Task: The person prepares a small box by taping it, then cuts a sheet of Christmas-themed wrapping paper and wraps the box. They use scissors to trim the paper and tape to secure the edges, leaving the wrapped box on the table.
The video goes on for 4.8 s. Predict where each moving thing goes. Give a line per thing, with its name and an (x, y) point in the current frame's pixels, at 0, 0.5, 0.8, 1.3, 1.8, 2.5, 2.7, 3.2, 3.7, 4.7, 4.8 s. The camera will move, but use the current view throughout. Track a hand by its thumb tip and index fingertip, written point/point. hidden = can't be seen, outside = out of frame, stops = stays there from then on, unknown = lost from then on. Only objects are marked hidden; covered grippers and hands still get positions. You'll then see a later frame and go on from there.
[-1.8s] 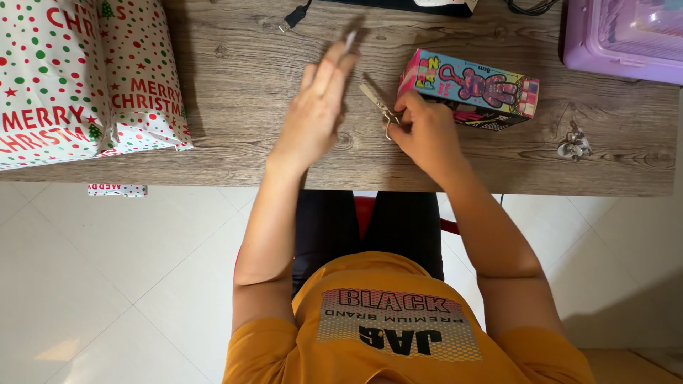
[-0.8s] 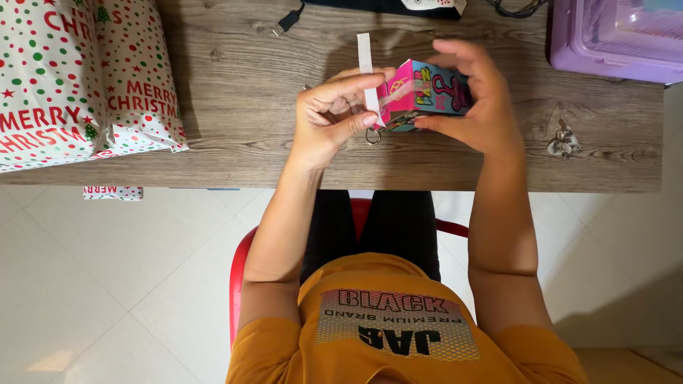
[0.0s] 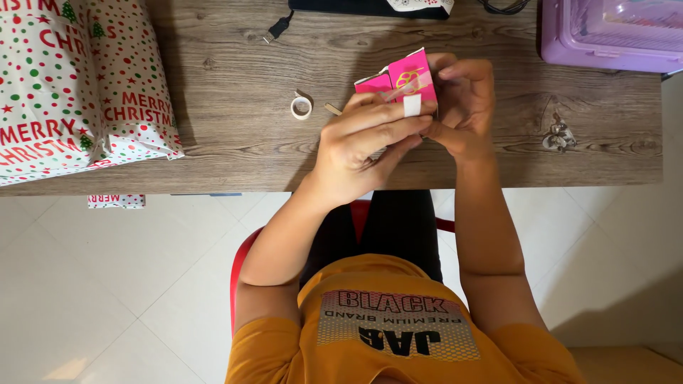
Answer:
colorful toy box: (400, 87) (403, 87) (403, 88) (413, 107) (407, 121) (422, 113) (411, 104) (424, 81) (338, 279) stops
strip of white tape: (412, 106) (409, 132) (416, 142) (406, 113) (399, 126) (407, 119) (391, 109) (353, 65) hidden hidden hidden
left hand: (420, 142)/(426, 124) (414, 133)/(420, 124) (417, 138)/(425, 128) (402, 91)/(407, 78) (396, 107)/(395, 88) (386, 103)/(395, 96) (406, 139)/(381, 100) (371, 98)/(353, 42) (349, 122)/(346, 76) (188, 176)/(169, 186) (186, 166)/(172, 176)
right hand: (418, 128)/(446, 73) (412, 127)/(451, 76) (420, 133)/(457, 79) (409, 136)/(455, 86) (407, 151)/(446, 96) (416, 146)/(448, 93) (404, 138)/(441, 88) (415, 120)/(437, 63) (383, 130)/(393, 100) (222, 229)/(209, 225) (224, 221)/(211, 218)

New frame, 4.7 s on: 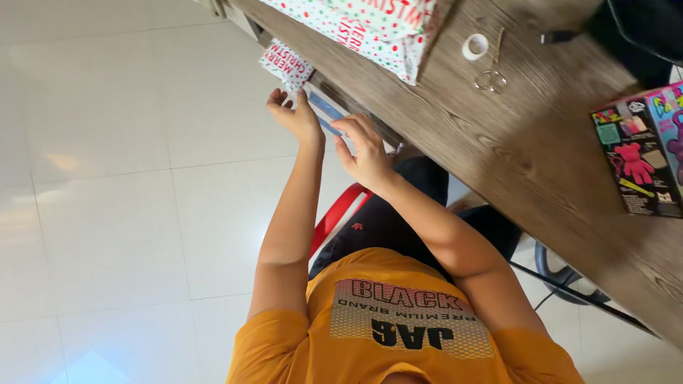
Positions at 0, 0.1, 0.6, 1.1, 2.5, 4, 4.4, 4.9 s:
rolled Christmas wrapping paper: (286, 64) (286, 64) (291, 60) (305, 87) (262, 156) (477, 90) (627, 130) (604, 157)
left hand: (300, 88)/(278, 87) (298, 81)/(280, 83) (306, 65)/(301, 82) (342, 115)/(337, 115) (253, 193)/(256, 167) (507, 38)/outside (565, 97)/(563, 73) (538, 135)/(571, 72)
right hand: (337, 137)/(335, 125) (334, 134)/(331, 123) (336, 121)/(333, 109) (337, 121)/(348, 101) (293, 179)/(286, 169) (485, 71)/(550, 49) (523, 126)/(625, 129) (565, 163)/(602, 157)

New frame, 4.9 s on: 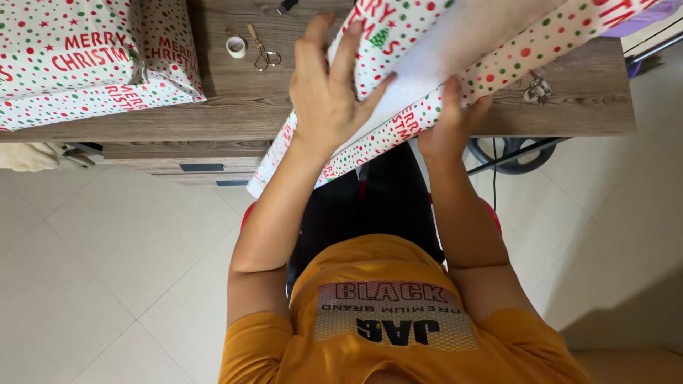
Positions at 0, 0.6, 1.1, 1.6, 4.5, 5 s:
rolled Christmas wrapping paper: (411, 80) (417, 94) (367, 117) (348, 117) (345, 105) (253, 119)
left hand: (390, 76)/(355, 17) (339, 116)/(350, 101) (384, 158)/(357, 109) (330, 132)/(315, 85) (334, 108)/(305, 54) (235, 103)/(211, 64)
right hand: (443, 78)/(477, 50) (482, 74)/(608, 77) (430, 100)/(448, 88) (430, 96)/(447, 101) unknown

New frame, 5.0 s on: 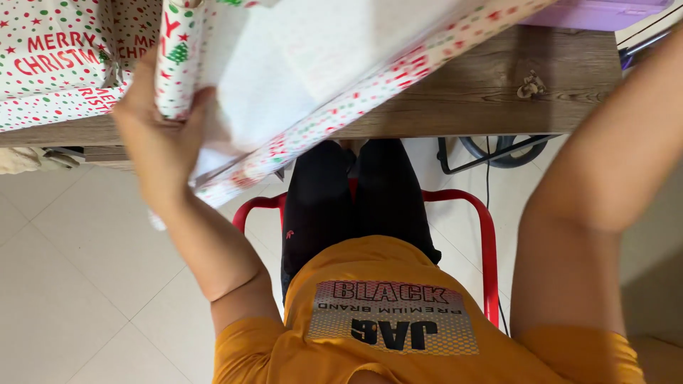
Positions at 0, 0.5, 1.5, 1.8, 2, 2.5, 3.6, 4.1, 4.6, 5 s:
rolled Christmas wrapping paper: (229, 112) (215, 141) (239, 146) (240, 143) (213, 173) (186, 191) (10, 274) (63, 303) (40, 268) (14, 286)
Christmas wrapping paper sheet: hidden (442, 43) (518, 56) (555, 62) (492, 51) (377, 65) (349, 103) stops
left hand: (209, 94)/(173, 52) (201, 116)/(170, 75) (311, 148)/(284, 103) (292, 166)/(229, 119) (259, 184)/(198, 149) (218, 210)/(173, 153) (145, 275)/(34, 251) (143, 239)/(129, 221) (137, 218)/(137, 212) (139, 234)/(138, 223)

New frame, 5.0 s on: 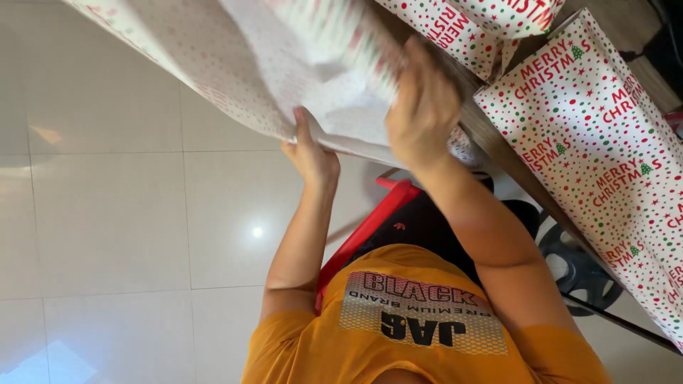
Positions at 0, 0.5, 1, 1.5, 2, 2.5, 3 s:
rolled Christmas wrapping paper: (288, 69) (241, 161) (255, 140) (257, 144) (292, 106) (320, 91) (336, 110)
Christmas wrapping paper sheet: (598, 155) (598, 155) (598, 155) (598, 155) (598, 155) (598, 155) (564, 170)
left hand: (302, 111)/(295, 101) (260, 205)/(270, 162) (260, 165)/(269, 147) (272, 155)/(275, 140) (351, 85)/(354, 78) (388, 73)/(384, 89) (483, 177)/(465, 159)
right hand: (400, 69)/(409, 52) (269, 180)/(256, 158) (278, 166)/(261, 154) (293, 154)/(281, 148) (386, 88)/(372, 69) (401, 134)/(396, 112) (599, 174)/(637, 158)

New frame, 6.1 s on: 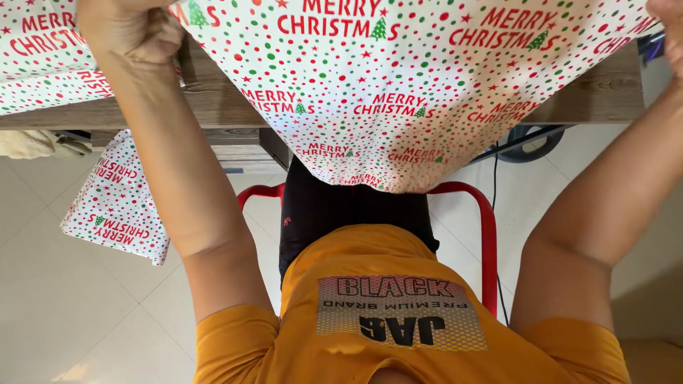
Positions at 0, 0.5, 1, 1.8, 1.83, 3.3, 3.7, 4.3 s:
Christmas wrapping paper sheet: (390, 75) (396, 65) (397, 66) (399, 68) (400, 67) (401, 81) (398, 87) (395, 83)
right hand: (620, 26)/(623, 10) (600, 66)/(609, 44) (582, 89)/(594, 63) (514, 101)/(534, 83) (515, 100)/(534, 82) (535, 123)/(538, 106) (543, 113)/(540, 109) (528, 105)/(536, 85)

